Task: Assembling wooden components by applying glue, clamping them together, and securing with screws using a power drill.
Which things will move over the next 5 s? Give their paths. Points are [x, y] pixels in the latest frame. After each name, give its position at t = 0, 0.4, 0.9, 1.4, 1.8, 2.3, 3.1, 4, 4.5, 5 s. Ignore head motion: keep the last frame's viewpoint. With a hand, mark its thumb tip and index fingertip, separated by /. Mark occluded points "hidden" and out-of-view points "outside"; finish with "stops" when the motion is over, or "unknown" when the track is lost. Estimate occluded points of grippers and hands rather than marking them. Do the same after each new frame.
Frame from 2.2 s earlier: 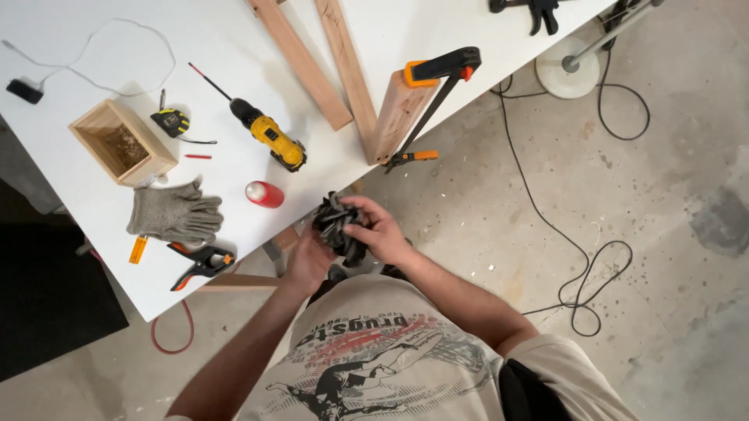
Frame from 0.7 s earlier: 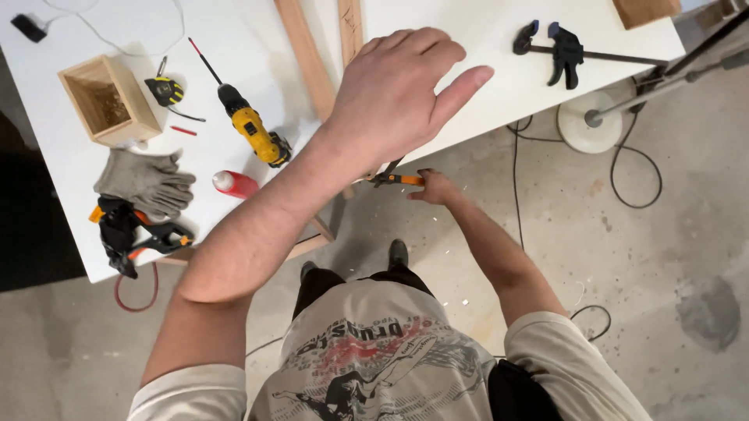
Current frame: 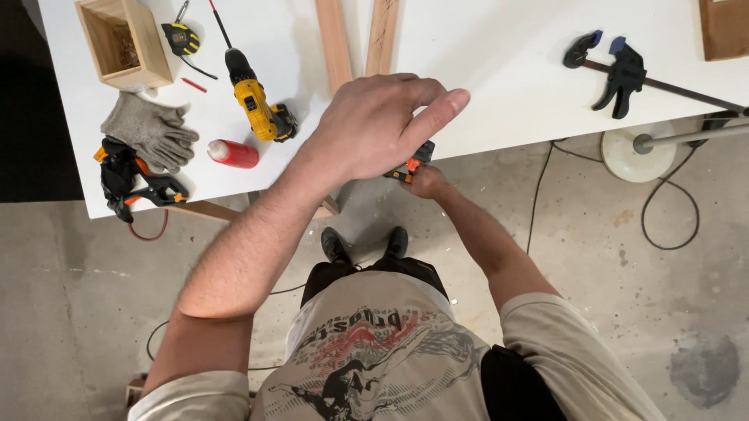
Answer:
yellow cordless drill: [254, 102] [254, 102] [254, 102] [254, 102] [258, 101] [249, 103] [303, 237] [362, 329] [386, 320] [372, 332]
long black and orange bar clamp: [415, 161] [426, 162] [412, 158] [385, 162] stops
short wooden board with pocket holes: [364, 175] [365, 175] [367, 175] [359, 147] stops
left hand: [455, 99]/[440, 122] [462, 102]/[449, 119] [465, 108]/[444, 122] [244, 57]/[237, 58] [100, 47]/[110, 51] [140, 51]/[142, 56] [111, 37]/[113, 37] [319, 145]/[319, 140] [322, 200]/[324, 196] [332, 201]/[332, 198]
right hand: [398, 183]/[409, 180] [398, 183]/[405, 174] [399, 187]/[414, 174] [354, 221]/[355, 223] [270, 142]/[293, 104] [238, 114]/[252, 102] [293, 236]/[306, 231] [370, 321]/[371, 321] [398, 316]/[397, 316] [360, 324]/[367, 320]

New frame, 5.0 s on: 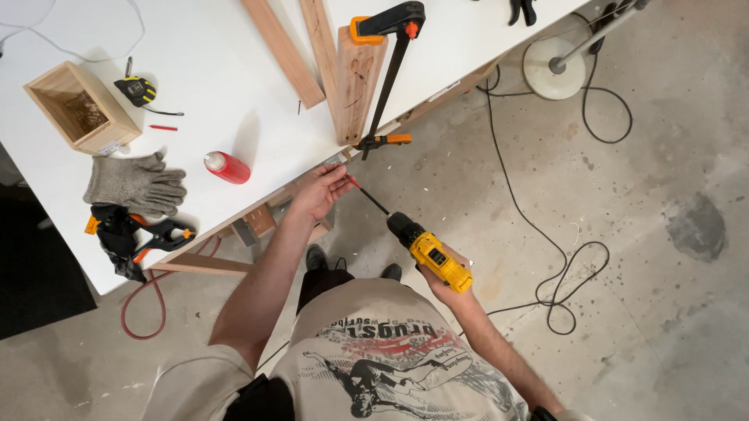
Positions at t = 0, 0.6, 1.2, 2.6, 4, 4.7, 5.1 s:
yellow cordless drill: [432, 254] [365, 178] [337, 129] [364, 109] [358, 112] stops
small screw: [345, 174] [356, 147] hidden hidden hidden hidden hidden
left hand: [344, 167]/[342, 167] [342, 150]/[350, 149] [339, 146]/[345, 145] [346, 143]/[339, 138] stops
right hand: [417, 260]/[421, 254] [392, 209]/[403, 192] [382, 170]/[397, 165] [393, 146]/[393, 141] [389, 154]/[386, 138] stops

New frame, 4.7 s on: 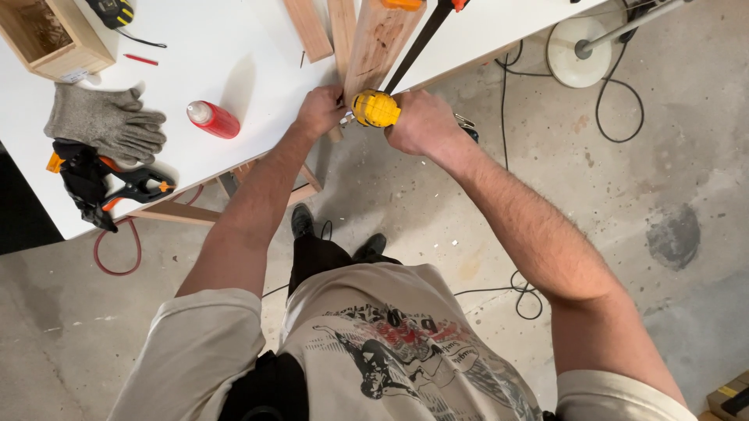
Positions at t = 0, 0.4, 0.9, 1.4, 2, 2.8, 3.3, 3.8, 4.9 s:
yellow cordless drill: [376, 109] [375, 109] [378, 107] [371, 119] [419, 219] [473, 240] [490, 243] [417, 167] [392, 104]
small screw: [302, 58] [302, 58] [302, 58] [302, 58] [301, 58] [356, 170] [366, 180] hidden hidden
left hand: [346, 111]/[339, 106] [346, 111]/[339, 106] [346, 110]/[339, 107] [348, 111]/[341, 105] [299, 60]/[290, 55] [351, 169]/[351, 164] [362, 173]/[362, 171] [365, 114]/[369, 113] [357, 104]/[348, 74]
right hand: [394, 138]/[394, 113] [394, 136]/[392, 112] [395, 134]/[394, 115] [391, 141]/[395, 130] [405, 237]/[408, 230] [447, 249]/[459, 265] [467, 256]/[475, 263] [416, 188]/[426, 164] [401, 129]/[408, 122]

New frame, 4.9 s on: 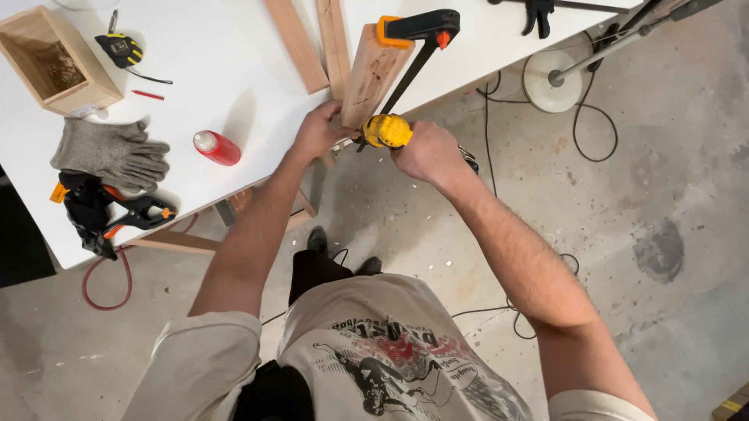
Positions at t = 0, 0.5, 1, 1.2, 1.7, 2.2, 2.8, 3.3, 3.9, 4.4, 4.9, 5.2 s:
yellow cordless drill: [389, 131] [389, 134] [387, 132] [385, 133] [386, 130] [384, 131] [382, 132] [382, 129] [384, 129] [385, 126] [381, 147] [402, 189]
left hand: [355, 132]/[346, 105] [358, 133]/[352, 120] [357, 133]/[350, 119] [356, 132]/[349, 120] [355, 132]/[348, 120] [356, 131]/[349, 120] [355, 130]/[351, 117] [353, 131]/[349, 118] [355, 131]/[350, 118] [354, 131]/[350, 118] [354, 130]/[346, 119] [351, 129]/[343, 117]
right hand: [397, 152]/[404, 146] [404, 155]/[406, 147] [401, 153]/[402, 146] [401, 152]/[403, 145] [402, 149]/[405, 145] [402, 151]/[402, 142] [401, 153]/[400, 141] [403, 148]/[401, 141] [401, 147]/[401, 139] [401, 143]/[402, 142] [400, 153]/[399, 147] [421, 181]/[409, 169]

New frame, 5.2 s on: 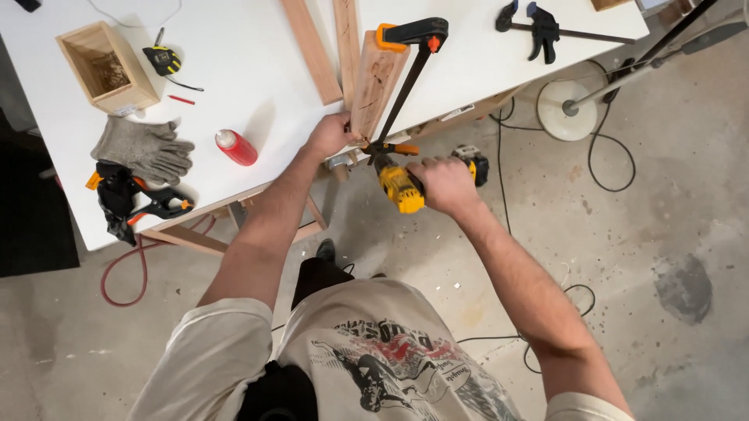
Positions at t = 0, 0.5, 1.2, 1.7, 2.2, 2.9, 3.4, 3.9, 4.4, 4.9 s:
black rag: [117, 200] [117, 200] [113, 196] [240, 221] [364, 186] [312, 164] [254, 205] [98, 215] [108, 223] [110, 225]
yellow cordless drill: [401, 186] [387, 225] [246, 90] stops
left hand: [359, 136]/[353, 125] [293, 236]/[284, 239] [124, 203]/[102, 196] [243, 224]/[240, 206] [366, 109]/[358, 66] [369, 96]/[365, 75] [208, 190]/[240, 182] [92, 217]/[69, 201] [100, 222]/[67, 206] [215, 202]/[208, 217]
right hand: [422, 182]/[410, 171] [376, 234]/[377, 223] [244, 108]/[240, 98] [226, 244]/[247, 192] [367, 180]/[373, 175] [311, 167]/[319, 154] [258, 208]/[252, 191] [235, 228]/[216, 220] [304, 235]/[304, 236] [337, 204]/[329, 218]

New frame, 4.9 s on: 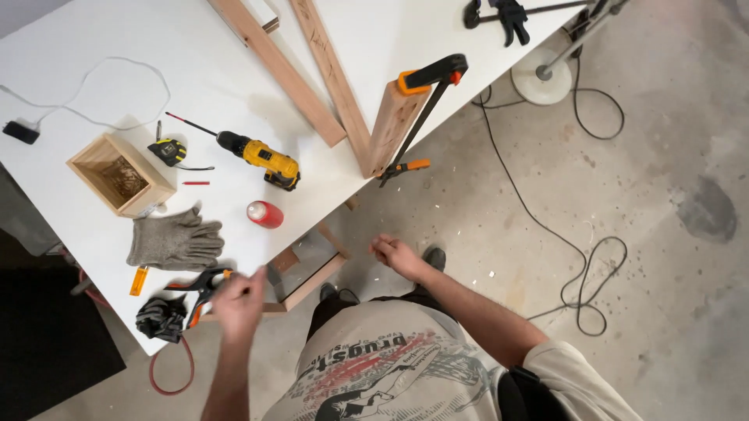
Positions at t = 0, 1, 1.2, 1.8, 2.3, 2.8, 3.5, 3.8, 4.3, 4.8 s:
long black and orange bar clamp: [419, 123] [419, 123] [419, 123] [410, 139] [408, 162] [405, 171] [528, 41] outside outside outside
short wooden board with pocket holes: [396, 126] [396, 126] [396, 126] [401, 126] [405, 97] [397, 108] [391, 118] [386, 122] [368, 148] [374, 162]
left hand: [263, 271]/[260, 288] [391, 177]/[386, 173] [389, 143]/[376, 123] [435, 92]/[428, 71] [430, 93]/[421, 76] [433, 92]/[412, 56] [414, 98]/[386, 56] [407, 104]/[381, 77] [413, 111]/[371, 115] [411, 117]/[385, 120]
right hand: [376, 238]/[372, 253] [453, 192]/[453, 205] [451, 188]/[443, 194] [402, 165]/[399, 167] [398, 170]/[403, 174] [420, 197]/[408, 200] [558, 122]/[569, 133] [569, 51]/[592, 57] outside outside

